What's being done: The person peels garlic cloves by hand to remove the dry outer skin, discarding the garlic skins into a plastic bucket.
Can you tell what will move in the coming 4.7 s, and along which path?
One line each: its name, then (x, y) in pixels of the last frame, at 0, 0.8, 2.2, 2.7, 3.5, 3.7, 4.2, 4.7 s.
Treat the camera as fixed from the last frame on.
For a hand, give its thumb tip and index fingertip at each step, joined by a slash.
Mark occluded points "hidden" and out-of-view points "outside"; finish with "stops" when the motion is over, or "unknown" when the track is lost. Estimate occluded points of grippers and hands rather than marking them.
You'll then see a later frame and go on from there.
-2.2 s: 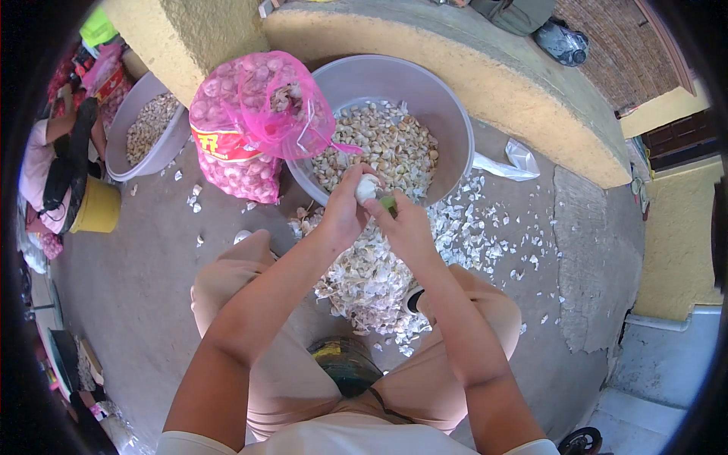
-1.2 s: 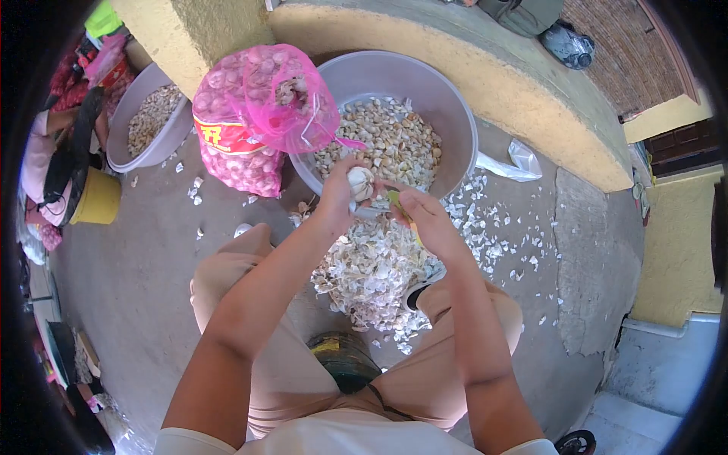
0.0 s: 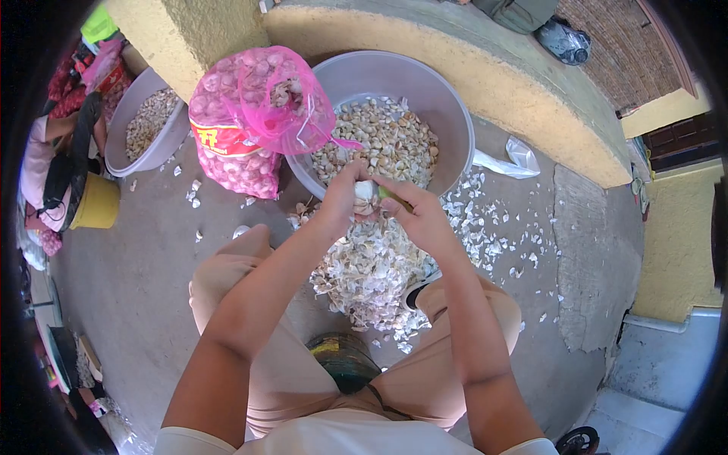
white garlic bulb: (364, 192) (370, 200) (381, 192) (382, 195) (376, 188) (375, 183) (350, 172) (363, 189)
yellow-green utility knife: (397, 201) (396, 209) (412, 208) (409, 212) (414, 218) (419, 218) (423, 219) (417, 212)
left hand: (358, 161)/(369, 181) (361, 158)/(381, 184) (388, 185)/(386, 191) (387, 180)/(392, 181) (371, 165)/(392, 187) (362, 161)/(385, 183) (340, 151)/(364, 167) (390, 188)/(387, 184)
right hand: (385, 203)/(379, 177) (364, 219)/(379, 189) (387, 191)/(387, 178) (387, 189)/(383, 175) (392, 200)/(385, 172) (401, 195)/(397, 172) (423, 180)/(412, 169) (390, 191)/(397, 180)

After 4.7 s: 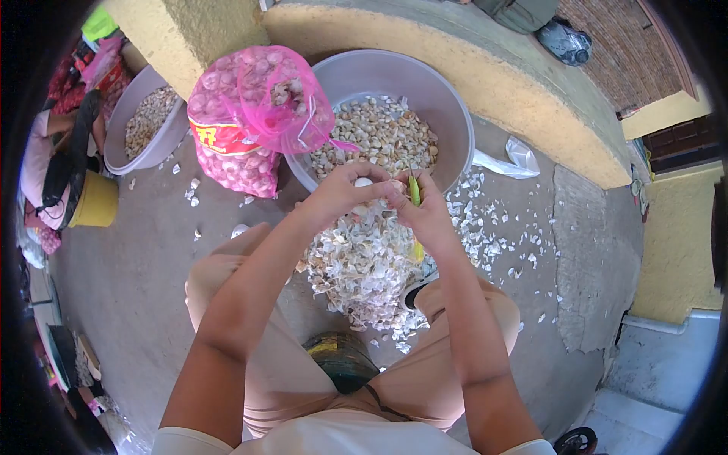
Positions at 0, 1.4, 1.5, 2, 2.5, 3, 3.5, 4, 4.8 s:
white garlic bulb: (362, 189) (362, 189) (364, 193) (362, 205) (367, 216) (364, 213) (362, 215) (358, 202) (348, 193)
left hand: (389, 188)/(386, 184) (386, 197)/(375, 192) (387, 200)/(377, 194) (388, 203)/(373, 216) (390, 184)/(384, 219) (390, 183)/(384, 209) (389, 189)/(382, 213) (390, 191)/(374, 200) (365, 162)/(363, 175)
right hand: (389, 191)/(396, 180) (383, 206)/(394, 193) (382, 206)/(393, 194) (379, 213)/(395, 205) (383, 204)/(390, 199) (377, 204)/(388, 188) (380, 206)/(385, 195) (375, 209)/(394, 189) (385, 201)/(382, 187)

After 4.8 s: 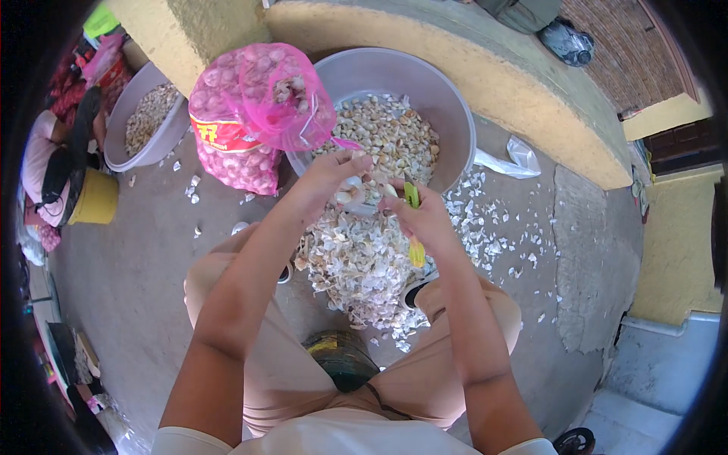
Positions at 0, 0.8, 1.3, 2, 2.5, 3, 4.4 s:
white garlic bulb: (350, 191) (336, 188) (338, 204) (343, 205) (358, 206) (353, 215) (350, 217)
yellow-green utility knife: (414, 221) (398, 221) (393, 225) (393, 223) (394, 226) (407, 224) (399, 216)
left hand: (368, 159)/(366, 173) (356, 194)/(351, 191) (366, 194)/(369, 191) (371, 195)/(373, 194) (381, 215)/(377, 203) (377, 227)/(364, 225) (372, 195)/(369, 220)
right hand: (388, 199)/(385, 185) (370, 201)/(367, 206) (370, 195)/(368, 204) (378, 185)/(375, 193) (391, 182)/(389, 192) (392, 184)/(391, 191) (367, 207)/(367, 200)

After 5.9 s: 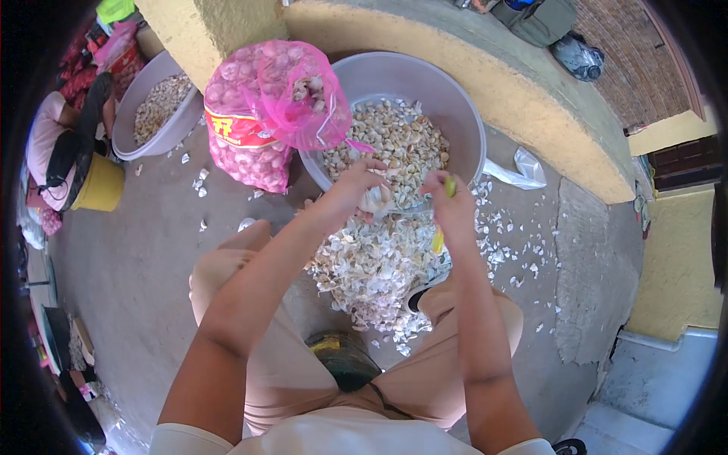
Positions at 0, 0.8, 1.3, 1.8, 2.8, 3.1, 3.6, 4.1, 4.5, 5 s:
white garlic bulb: (377, 199) (383, 200) (382, 205) (390, 190) (392, 186) (389, 191) (386, 195) (383, 204) (390, 213) (381, 196)
yellow-green utility knife: (444, 213) (422, 223) (441, 208) (424, 220) (404, 236) (400, 232) (423, 221) (421, 221) (432, 226) (433, 231)
left hand: (380, 177)/(383, 167) (391, 172)/(393, 185) (389, 178)/(397, 197) (383, 170)/(391, 170) (397, 180)/(402, 178) (378, 165)/(391, 168) (409, 192)/(398, 189) (406, 202)/(399, 199) (404, 185)/(411, 204) (395, 165)/(400, 186)
right hand: (427, 178)/(430, 176) (427, 179)/(417, 177) (430, 181)/(431, 182) (394, 201)/(409, 185) (401, 197)/(403, 198) (406, 197)/(403, 194) (422, 186)/(418, 179) (413, 189)/(408, 186) (422, 192)/(415, 194) (409, 209)/(409, 207)

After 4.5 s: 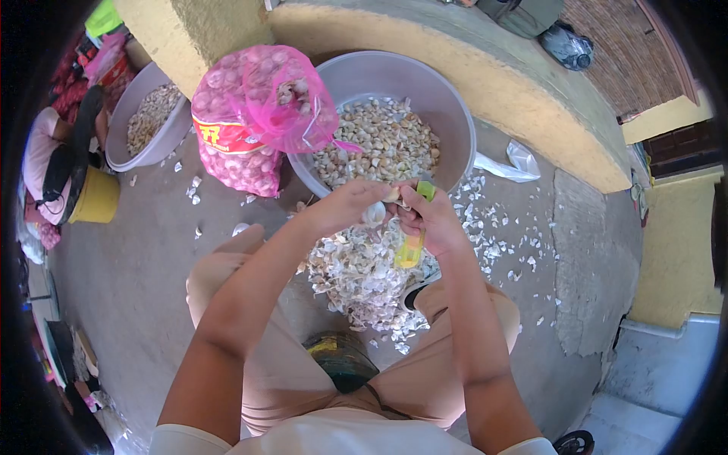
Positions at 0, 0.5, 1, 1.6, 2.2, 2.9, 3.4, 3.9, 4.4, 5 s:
white garlic bulb: (373, 212) (363, 195) (362, 198) (369, 207) (366, 194) (383, 193) (386, 197) (394, 187) (399, 189) (384, 193)
yellow-green utility knife: (416, 223) (419, 228) (416, 221) (419, 214) (414, 217) (396, 235) (391, 232) (404, 226) (410, 227) (399, 227)
left hand: (386, 183)/(394, 202) (375, 163)/(383, 184) (375, 165)/(380, 192) (386, 179)/(388, 199) (374, 172)/(381, 186) (384, 182)/(381, 184) (382, 181)/(378, 174) (368, 168)/(371, 175) (377, 168)/(366, 147) (391, 209)/(378, 188)
right hand: (404, 189)/(397, 191) (393, 207)/(394, 205) (391, 208)/(385, 188) (395, 190)/(397, 189) (391, 189)/(391, 187) (395, 182)/(386, 189) (400, 183)/(387, 192) (419, 174)/(399, 176) (413, 178)/(400, 180) (394, 184)/(390, 188)

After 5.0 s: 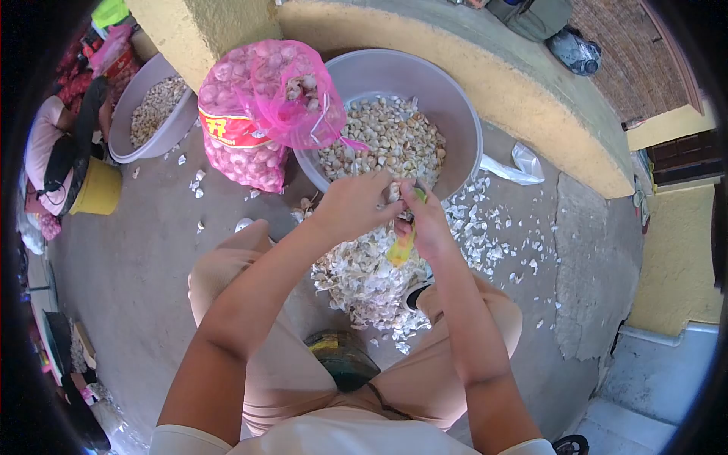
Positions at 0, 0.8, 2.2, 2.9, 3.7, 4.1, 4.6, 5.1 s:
left hand: (401, 209)/(388, 186) (405, 207)/(387, 187) (401, 199)/(386, 189) (396, 181)/(388, 191) (397, 184)/(390, 193) (397, 182)/(393, 201) (388, 168)/(393, 184) (394, 175)/(390, 175)

